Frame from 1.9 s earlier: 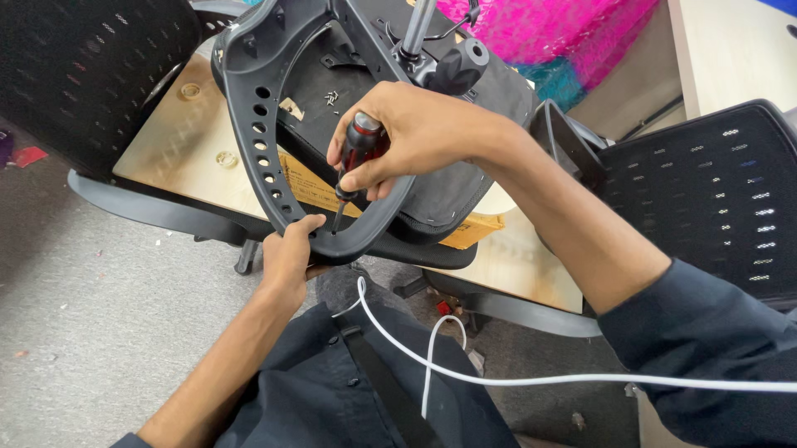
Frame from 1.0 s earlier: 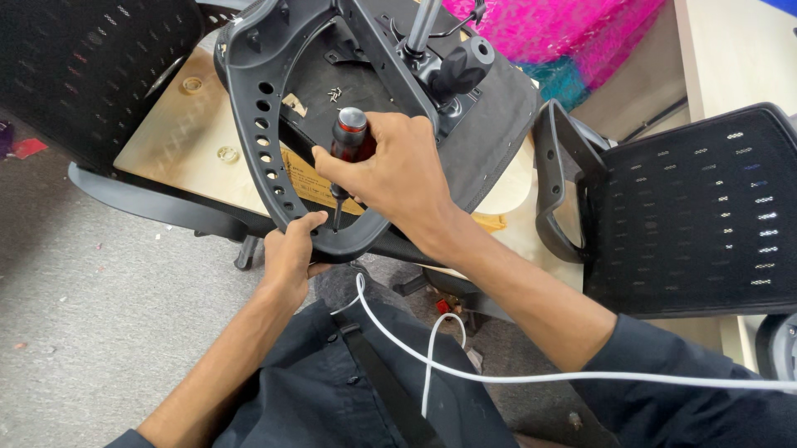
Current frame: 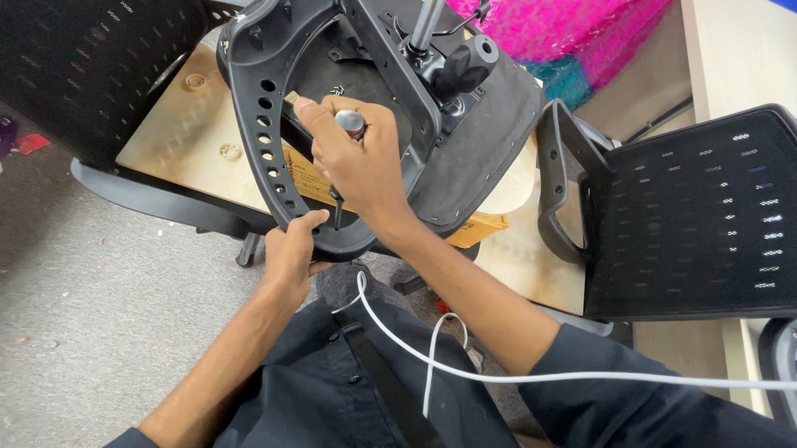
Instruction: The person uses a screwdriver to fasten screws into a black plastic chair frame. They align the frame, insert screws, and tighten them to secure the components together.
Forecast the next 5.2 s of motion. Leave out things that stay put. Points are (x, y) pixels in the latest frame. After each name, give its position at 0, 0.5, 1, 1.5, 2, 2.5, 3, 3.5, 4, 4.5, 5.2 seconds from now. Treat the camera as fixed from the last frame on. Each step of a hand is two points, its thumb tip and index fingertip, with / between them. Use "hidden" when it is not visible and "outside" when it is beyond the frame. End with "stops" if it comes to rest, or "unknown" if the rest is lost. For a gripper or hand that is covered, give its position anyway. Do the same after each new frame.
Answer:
black and red screwdriver: (345, 156) (351, 160) (351, 159) (358, 161) (367, 162) (361, 167) (355, 164) (359, 171) (361, 178) (362, 182) (354, 180)
right hand: (303, 103)/(332, 154) (350, 90)/(337, 130) (340, 107)/(359, 156) (378, 97)/(349, 134) (376, 101)/(367, 149) (375, 111)/(356, 156) (386, 128)/(347, 142) (391, 139)/(351, 147) (359, 128)/(363, 177) (384, 130)/(359, 175) (361, 133)/(340, 160)

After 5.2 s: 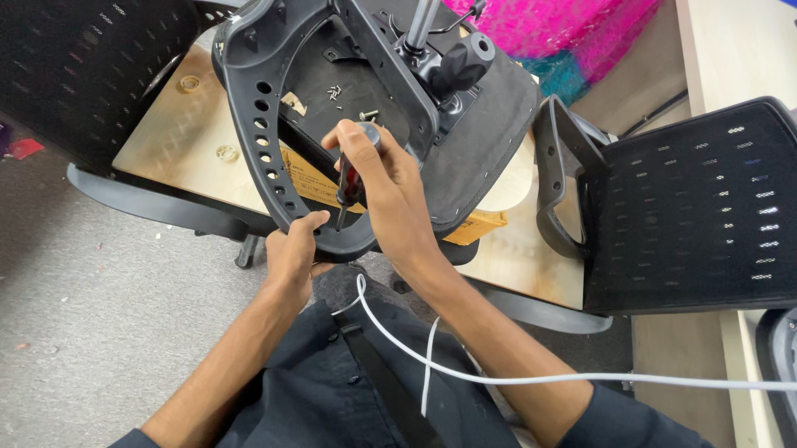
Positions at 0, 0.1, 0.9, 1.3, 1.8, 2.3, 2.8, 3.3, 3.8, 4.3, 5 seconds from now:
black and red screwdriver: (351, 177) (354, 181) (345, 171) (353, 162) (396, 107) (362, 91) (358, 95) (361, 110) stops
black plastic armrest frame with holes: (260, 115) (261, 116) (261, 117) (262, 114) (250, 115) (247, 115) (266, 121) (274, 136) (276, 149) (272, 149) (268, 137)
left hand: (321, 214)/(325, 220) (323, 216)/(325, 222) (323, 215)/(327, 224) (324, 211)/(329, 221) (281, 184)/(298, 197) (242, 123)/(216, 127) (252, 54)/(210, 35) (250, 18)/(249, 28) (240, 41)/(242, 56) (242, 29)/(254, 54) (259, 30)/(261, 48)
right hand: (357, 129)/(336, 157) (354, 131)/(340, 167) (365, 115)/(333, 160) (377, 118)/(344, 130) (363, 84)/(377, 93) (330, 95)/(342, 95) (337, 87)/(345, 88) (342, 102)/(336, 86) (335, 92)/(344, 89) stops

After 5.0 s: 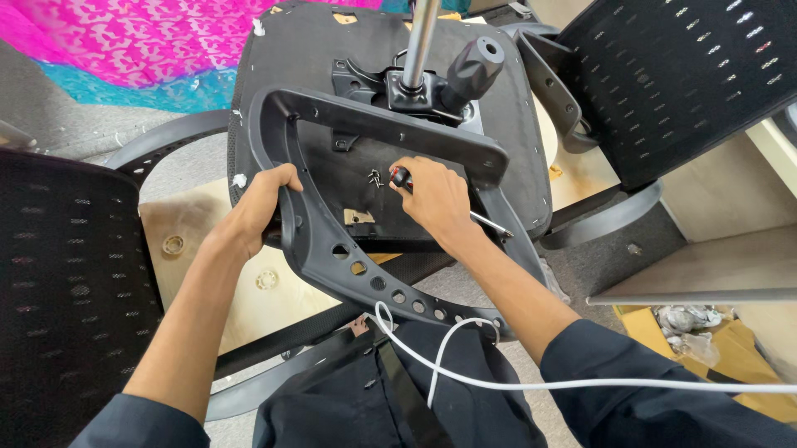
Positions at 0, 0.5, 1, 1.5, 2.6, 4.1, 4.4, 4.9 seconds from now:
black and red screwdriver: (426, 193) (432, 197) (433, 199) (429, 199) (433, 205) (379, 147) stops
left hand: (298, 179)/(305, 193) (290, 157)/(313, 174) (296, 146)/(315, 144) (297, 161)/(323, 147) (295, 143)/(311, 137) (288, 151)/(306, 151) (285, 156)/(312, 150) (286, 155)/(311, 146)
right hand: (391, 184)/(397, 174) (401, 189)/(406, 184) (399, 195)/(406, 185) (397, 200)/(404, 189) (397, 195)/(411, 194) (353, 133)/(354, 115) stops

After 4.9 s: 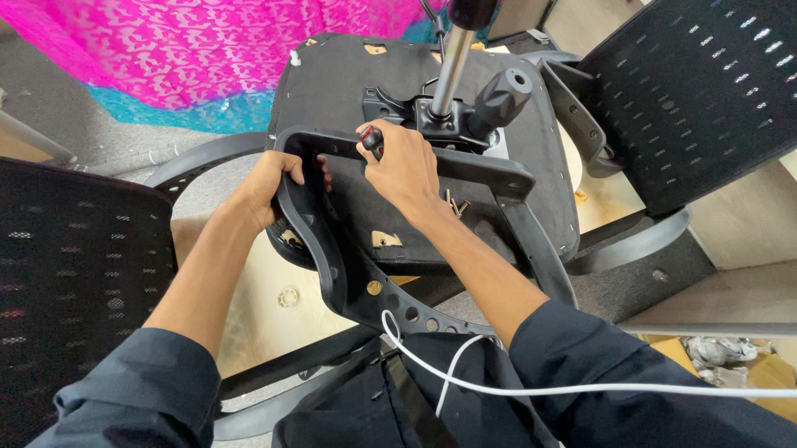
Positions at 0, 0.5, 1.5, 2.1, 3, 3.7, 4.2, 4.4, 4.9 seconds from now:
black and red screwdriver: (389, 157) (388, 157) (412, 141) (449, 212) (446, 211) (392, 218) (393, 217) (394, 214) (391, 221)
left hand: (299, 177)/(322, 166) (304, 171)/(309, 175) (304, 177)/(318, 174) (300, 180)/(313, 177) (301, 180)/(310, 180) (301, 187)/(313, 187) stops
right hand: (362, 149)/(363, 133) (360, 150)/(361, 134) (377, 143)/(377, 138) (415, 212)/(419, 199) (417, 205)/(425, 201) (358, 220)/(370, 215) (362, 224)/(369, 209) (362, 223)/(373, 209) (370, 224)/(362, 211)

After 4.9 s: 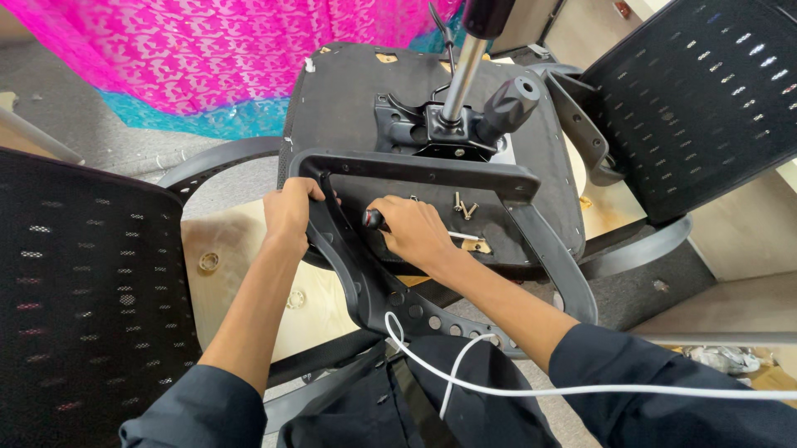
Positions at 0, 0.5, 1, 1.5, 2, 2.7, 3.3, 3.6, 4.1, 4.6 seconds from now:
black and red screwdriver: (401, 225) (367, 187) (354, 179) (353, 186) (353, 187) (357, 187) (351, 190) (352, 186) (356, 187) (353, 193)
left hand: (315, 193)/(326, 191) (315, 191)/(315, 202) stops
right hand: (380, 227)/(372, 215) (336, 189)/(335, 179) (319, 180)/(322, 172) (325, 188)/(326, 176) (325, 186)/(327, 176) (328, 180)/(334, 166) (326, 188)/(326, 171) (332, 181)/(329, 169) (336, 184)/(333, 174) (337, 197)/(334, 186)

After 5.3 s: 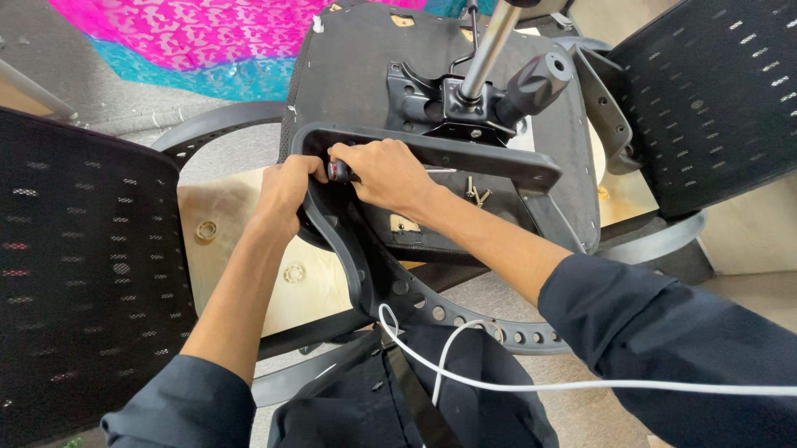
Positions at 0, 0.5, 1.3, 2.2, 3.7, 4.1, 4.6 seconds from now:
black and red screwdriver: (364, 174) (358, 99) (357, 86) (356, 91) (390, 90) (397, 86) (401, 86)
left hand: (320, 172)/(320, 178) (318, 178)/(332, 173) (320, 180)/(335, 175) (322, 182)/(337, 176) (319, 160)/(302, 124) (335, 159)/(327, 141) (334, 162)/(327, 144)
right hand: (354, 177)/(338, 161) (355, 106)/(340, 94) (342, 88)/(352, 58) (342, 88)/(350, 57) (377, 83)/(397, 57) (390, 79)/(407, 54) (398, 68)/(415, 49)

